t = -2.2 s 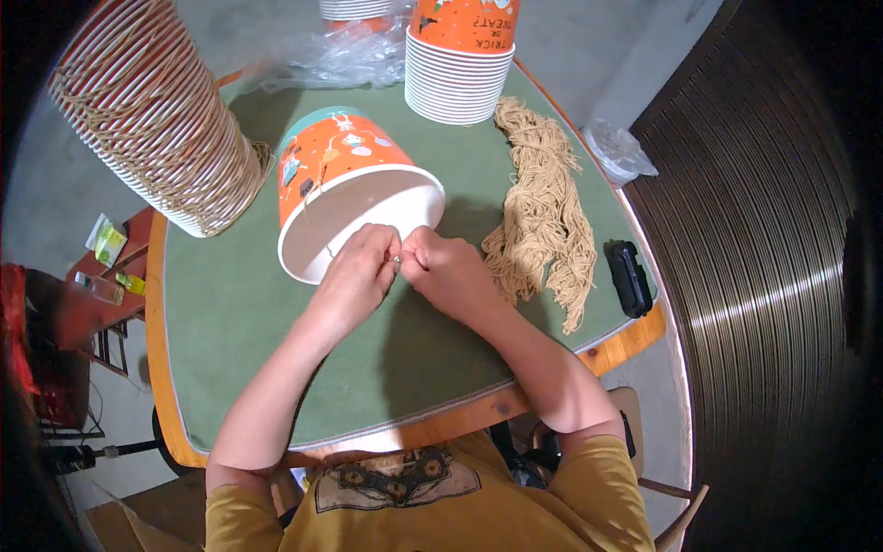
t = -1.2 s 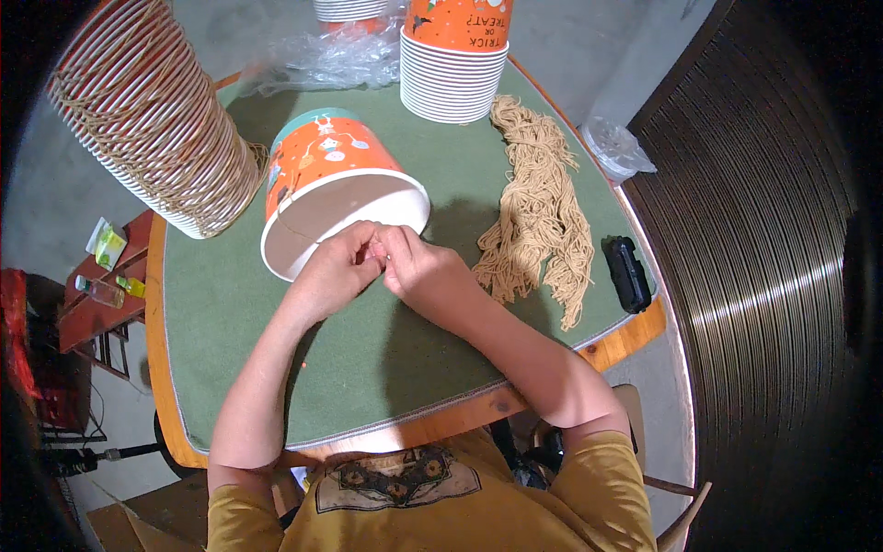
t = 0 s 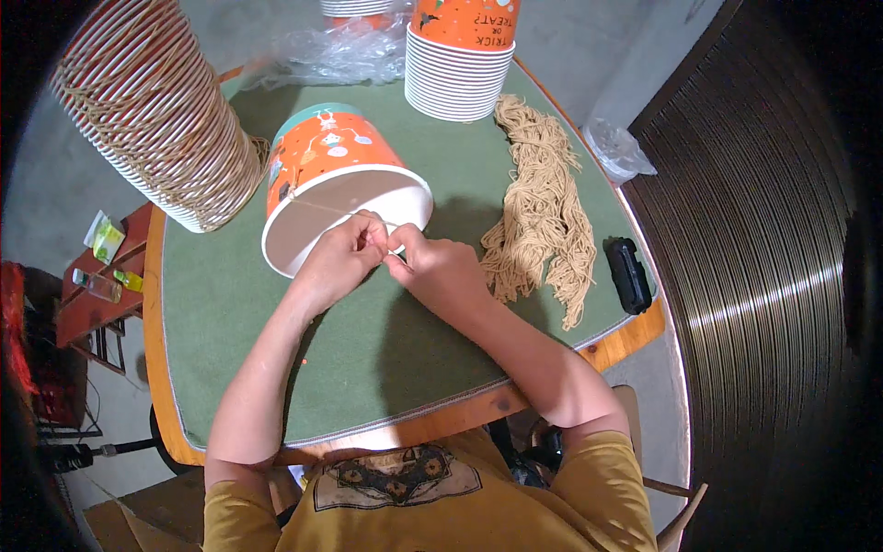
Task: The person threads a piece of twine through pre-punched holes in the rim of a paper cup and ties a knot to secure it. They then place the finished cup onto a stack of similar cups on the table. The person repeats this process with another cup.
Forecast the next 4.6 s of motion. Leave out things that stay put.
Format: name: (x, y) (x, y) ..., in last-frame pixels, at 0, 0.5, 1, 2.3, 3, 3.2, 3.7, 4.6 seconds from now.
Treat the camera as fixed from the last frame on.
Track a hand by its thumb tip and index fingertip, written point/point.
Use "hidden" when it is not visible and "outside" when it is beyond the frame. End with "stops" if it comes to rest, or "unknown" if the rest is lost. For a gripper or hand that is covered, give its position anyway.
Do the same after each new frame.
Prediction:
left hand: (380, 249)/(374, 249) (377, 251)/(375, 239) (376, 257)/(378, 245) (372, 249)/(364, 248) (360, 265)/(358, 255) stops
right hand: (392, 255)/(401, 245) (391, 248)/(401, 244) (388, 249)/(400, 249) (389, 251)/(390, 248) (385, 247)/(386, 252) (383, 250)/(384, 254) (382, 255)/(383, 253) (387, 254)/(392, 247)

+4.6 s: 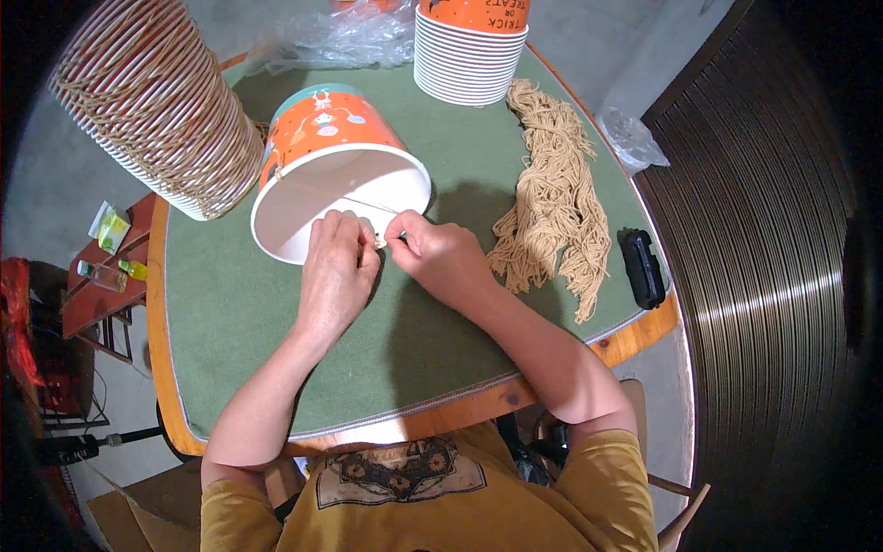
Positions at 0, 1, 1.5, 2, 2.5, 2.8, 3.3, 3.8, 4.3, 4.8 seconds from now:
piece of tan twine: (348, 199) (348, 200) (350, 199) (344, 201) (343, 204) (339, 204) (341, 204) (333, 205) (358, 218) (356, 202)
left hand: (366, 247)/(361, 244) (368, 238)/(363, 232) (371, 250)/(367, 238) (364, 242)/(361, 236) (365, 242)/(362, 234) (370, 247)/(365, 239) (363, 245)/(359, 238) (362, 248)/(359, 237) (354, 238)/(350, 229) (364, 258)/(368, 229)
right hand: (396, 241)/(400, 234) (402, 245)/(406, 237) (404, 244)/(407, 239) (399, 249)/(405, 243) (398, 253)/(402, 245) (393, 253)/(401, 246) (395, 254)/(403, 246) (394, 255)/(400, 247) (392, 260)/(398, 252) (392, 247)/(395, 242)

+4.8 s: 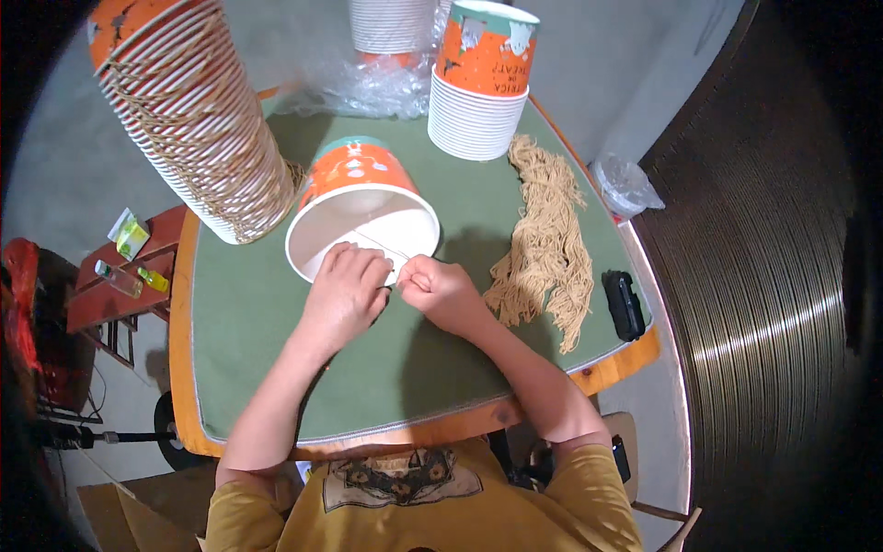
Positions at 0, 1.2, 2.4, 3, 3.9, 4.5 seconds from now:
orange Halloween paper cup: (362, 210) (360, 183) (361, 178) (361, 181) (320, 279) (233, 7)
piece of tan twine: (375, 243) (366, 175) (381, 183) (381, 180) (342, 194) (236, 65)
left hand: (380, 292)/(385, 267) (365, 244)/(362, 235) (376, 244)/(370, 234) (364, 248)/(360, 243) (254, 197)/(258, 201) (85, 148)/(152, 68)
right hand: (404, 284)/(407, 279) (393, 238)/(396, 225) (392, 251)/(410, 242) (395, 252)/(408, 247) (430, 325)/(423, 273) (422, 7)/outside

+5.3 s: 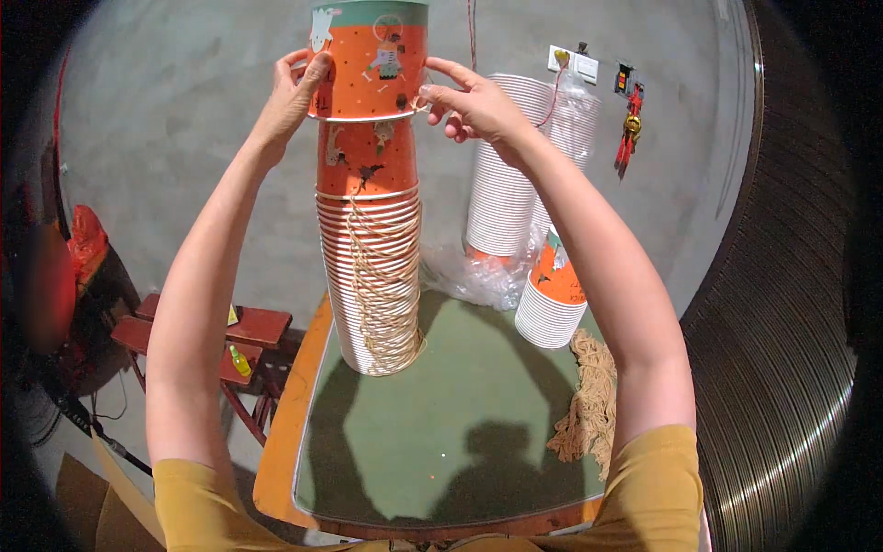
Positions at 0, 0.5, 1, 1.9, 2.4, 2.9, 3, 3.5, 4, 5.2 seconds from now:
orange Halloween paper cup: (367, 61) (363, 90) (367, 131) (368, 135) (362, 143) stops
orange Halloween paper cup: (559, 269) (559, 269) (559, 269) (559, 269) (569, 267) (568, 264) (566, 263) (587, 222) (516, 352) (512, 349)
piece of tan twine: (393, 115) (387, 140) (404, 170) (384, 200) (382, 201) (382, 201) (382, 201) (382, 201) hidden hidden
left hand: (323, 51)/(304, 52) (330, 89)/(309, 84) (325, 122)/(312, 118) (321, 130)/(320, 129) (417, 338)/(418, 329) (504, 402)/(506, 396) (503, 403)/(505, 396) (505, 404)/(507, 397) (443, 360)/(453, 358) (473, 373)/(477, 373)
right hand: (422, 93)/(429, 67) (406, 107)/(410, 92) (429, 148)/(431, 140) (411, 171)/(423, 143) (557, 246)/(562, 225) (576, 250)/(579, 245) (575, 246)/(578, 244) (612, 207)/(614, 204) (559, 372)/(562, 369) (528, 395)/(535, 391)

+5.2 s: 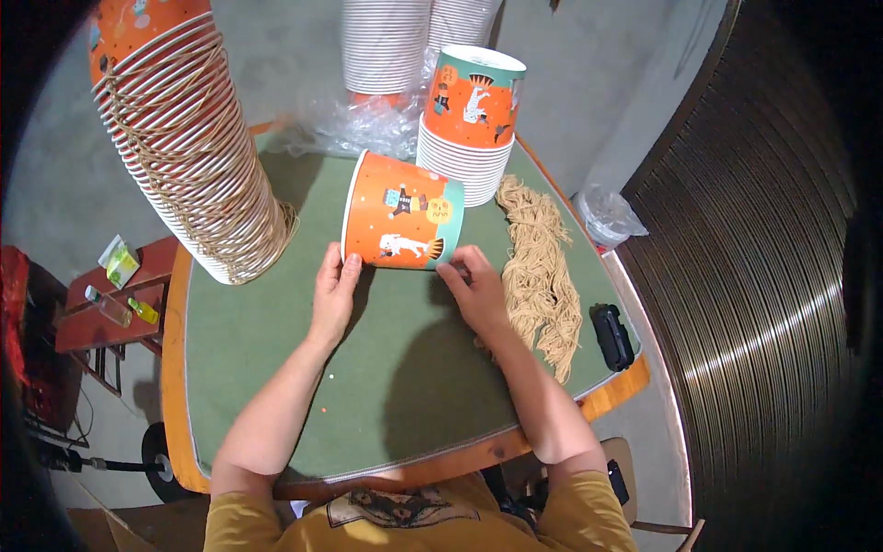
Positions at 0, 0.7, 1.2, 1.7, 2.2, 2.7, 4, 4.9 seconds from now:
orange Halloween paper cup: (402, 211) (399, 222) (397, 222) (396, 220) (393, 221) (394, 225) (382, 236) (362, 233)
left hand: (354, 253)/(361, 251) (350, 251)/(360, 248) (347, 250)/(353, 249) (346, 249)/(355, 252) (339, 245)/(351, 249) (338, 246)/(348, 249) (310, 231)/(322, 229) (364, 264)/(365, 255)
right hand: (439, 271)/(449, 265) (436, 286)/(448, 277) (431, 291)/(442, 280) (434, 283)/(447, 276) (431, 288)/(443, 278) (427, 295)/(438, 284) (535, 270)/(541, 271) (507, 258)/(511, 257)

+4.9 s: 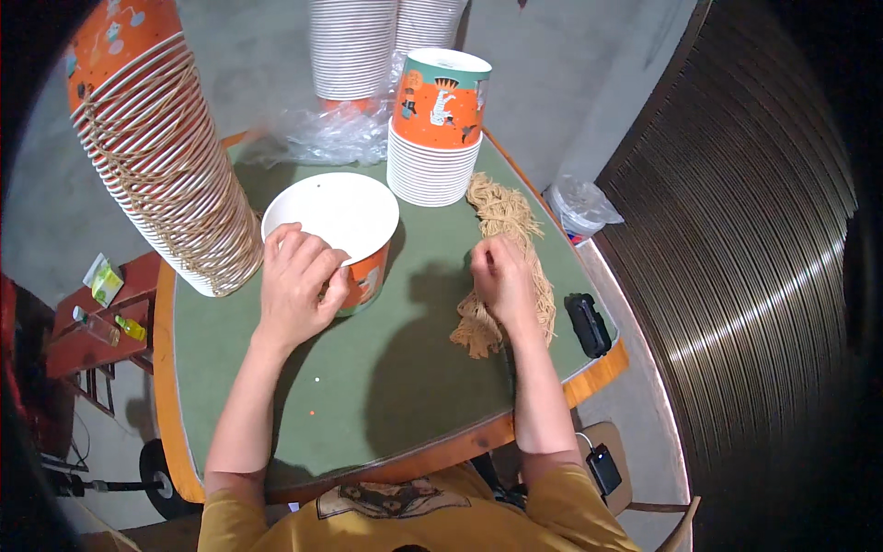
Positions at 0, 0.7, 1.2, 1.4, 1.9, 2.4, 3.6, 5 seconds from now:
orange Halloween paper cup: (334, 241) (329, 227) (329, 227) (329, 227) (329, 227) (329, 227) (319, 228) (293, 243)
piece of tan twine: (477, 283) (396, 359) (421, 313) (417, 308) (417, 279) (390, 310) (401, 315) (372, 281)
left hand: (339, 270)/(339, 261) (347, 305)/(341, 278) (405, 335)/(392, 304) (418, 341)/(404, 320) (340, 294)/(343, 274) (336, 293)/(338, 256) (326, 278)/(329, 261) (340, 275)/(339, 273)
right hand: (478, 255)/(482, 253) (336, 276)/(327, 288) (414, 205)/(399, 213) (420, 204)/(402, 211) (430, 206)/(442, 181) (358, 275)/(361, 261) (371, 268)/(378, 259) (356, 278)/(363, 270)

